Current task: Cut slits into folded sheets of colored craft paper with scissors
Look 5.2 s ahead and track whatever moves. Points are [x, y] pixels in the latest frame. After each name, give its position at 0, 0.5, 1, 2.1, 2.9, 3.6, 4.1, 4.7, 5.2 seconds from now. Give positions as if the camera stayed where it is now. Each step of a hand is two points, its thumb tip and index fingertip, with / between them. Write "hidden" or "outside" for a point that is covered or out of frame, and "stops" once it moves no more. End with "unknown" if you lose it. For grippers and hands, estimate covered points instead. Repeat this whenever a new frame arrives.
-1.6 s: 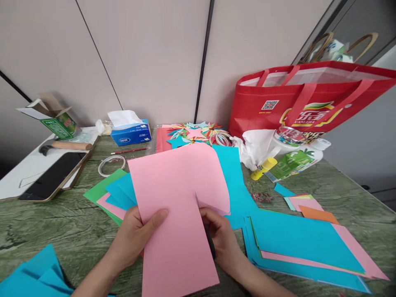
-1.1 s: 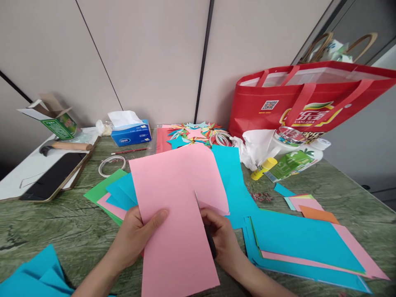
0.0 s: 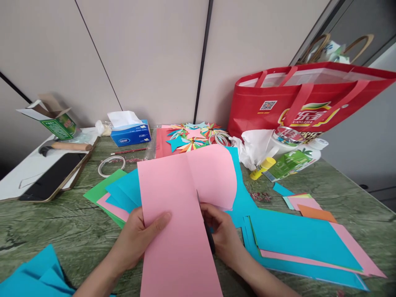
pink paper sheet: [176, 223] [176, 223] [176, 224] [172, 220] [173, 229] [174, 234] stops
left hand: [173, 214]/[174, 218] [172, 215]/[174, 218] [173, 216]/[174, 219] [166, 216]/[169, 209] [166, 208]/[167, 209] [168, 209]/[172, 209] [169, 211]/[171, 215] stops
right hand: [186, 232]/[188, 212] [187, 231]/[188, 217] [187, 233]/[187, 218] [189, 232]/[187, 222] [183, 239]/[182, 215] [185, 233]/[185, 215] [185, 238]/[187, 222] [186, 235]/[189, 221] [185, 236]/[190, 223]

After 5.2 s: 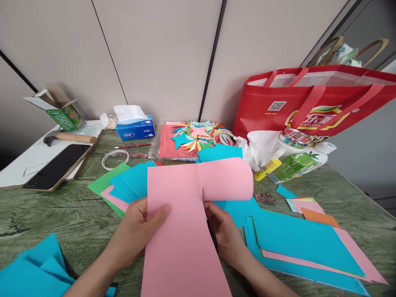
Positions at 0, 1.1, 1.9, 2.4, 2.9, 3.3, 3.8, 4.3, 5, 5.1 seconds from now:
black-handled scissors: [209, 223] [211, 226] [210, 222] [210, 221] [210, 221] [206, 207] [212, 221] stops
left hand: [173, 207]/[175, 211] [174, 208]/[174, 214] [173, 208]/[175, 212] [174, 208]/[174, 211] [173, 209]/[174, 212] [172, 205]/[175, 211] [178, 211]/[181, 218] stops
right hand: [189, 231]/[194, 218] [190, 232]/[195, 220] [192, 229]/[196, 221] [192, 228]/[194, 219] [194, 224]/[193, 219] [190, 228]/[193, 219] [192, 226]/[195, 213] [194, 224]/[196, 216] [196, 225]/[197, 218] [198, 224]/[197, 219]

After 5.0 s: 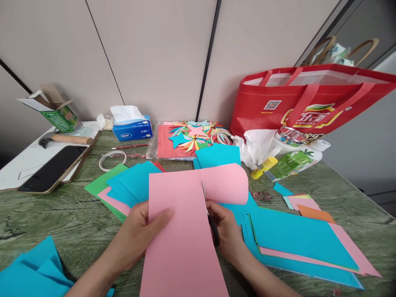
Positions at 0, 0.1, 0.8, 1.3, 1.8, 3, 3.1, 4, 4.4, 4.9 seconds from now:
black-handled scissors: [210, 217] [210, 217] [212, 217] [212, 215] [212, 215] [223, 239] [279, 263] [212, 238] [216, 222] [209, 222]
pink paper sheet: [180, 231] [180, 231] [182, 233] [182, 233] [182, 233] [175, 233] [197, 236] [222, 193] [222, 190] [222, 186]
pink paper half-sheet: hidden hidden hidden hidden hidden [226, 194] [226, 194] [226, 194] [197, 219] [200, 204]
left hand: [174, 212]/[177, 219] [174, 213]/[177, 220] [177, 216]/[180, 223] [177, 216]/[180, 223] [177, 217]/[180, 222] [157, 197]/[157, 207] unknown
right hand: [194, 224]/[195, 217] [196, 224]/[195, 218] [194, 221]/[197, 212] [194, 220]/[197, 213] [195, 218]/[196, 214] [206, 243]/[209, 223] [237, 240]/[243, 218] [227, 240]/[211, 230] [221, 230]/[211, 218] [218, 219]/[210, 221]

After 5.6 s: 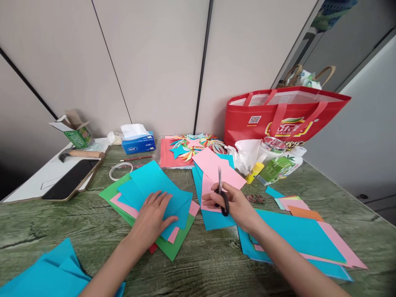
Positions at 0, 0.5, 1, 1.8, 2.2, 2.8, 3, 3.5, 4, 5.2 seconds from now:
black-handled scissors: [222, 193] [202, 194] [209, 183] [217, 187] [212, 202] [237, 185] [236, 185] [217, 214] [200, 227] [201, 226]
blue paper sheet: [160, 190] [159, 190] [161, 189] [199, 200] [196, 219] [190, 201] [189, 195] [155, 165] [159, 168] [163, 171]
left hand: [175, 217]/[173, 197] [168, 202]/[171, 201] [165, 213]/[171, 205] [158, 198]/[174, 182] [180, 216]/[186, 195] [167, 197]/[167, 202] [167, 197]/[171, 190] [150, 181]/[146, 174] [152, 183]/[149, 178] [155, 189]/[153, 194]
right hand: [213, 195]/[213, 191] [193, 192]/[195, 191] [201, 181]/[202, 180] [207, 192]/[208, 182] [201, 211]/[201, 196] [220, 187]/[225, 180] [221, 187]/[225, 180] [212, 221]/[206, 204] [196, 242]/[188, 229] [194, 242]/[188, 226]

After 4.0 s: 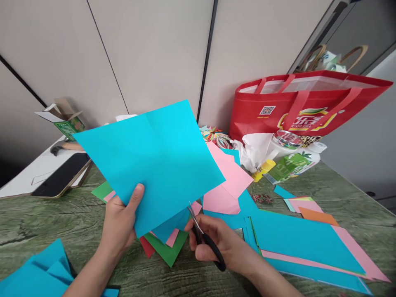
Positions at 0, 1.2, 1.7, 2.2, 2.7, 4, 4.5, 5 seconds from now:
blue paper sheet: [157, 165] [161, 168] [162, 169] [162, 169] [161, 168] hidden [167, 170] [168, 172]
left hand: [147, 184]/[144, 177] [151, 190]/[149, 195] [151, 191]/[145, 198] [153, 190]/[145, 202] [151, 190]/[149, 197] unknown
right hand: [197, 256]/[188, 235] [195, 255]/[188, 232] [195, 249]/[189, 233] [194, 246]/[191, 233] [191, 247]/[190, 237] [194, 246]/[192, 230] [192, 245]/[192, 233] [191, 247]/[192, 231]

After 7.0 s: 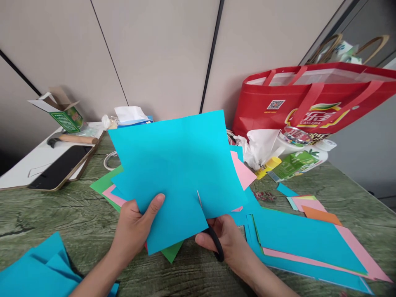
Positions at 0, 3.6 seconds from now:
right hand: [197, 237]/[189, 210] [196, 245]/[197, 231]

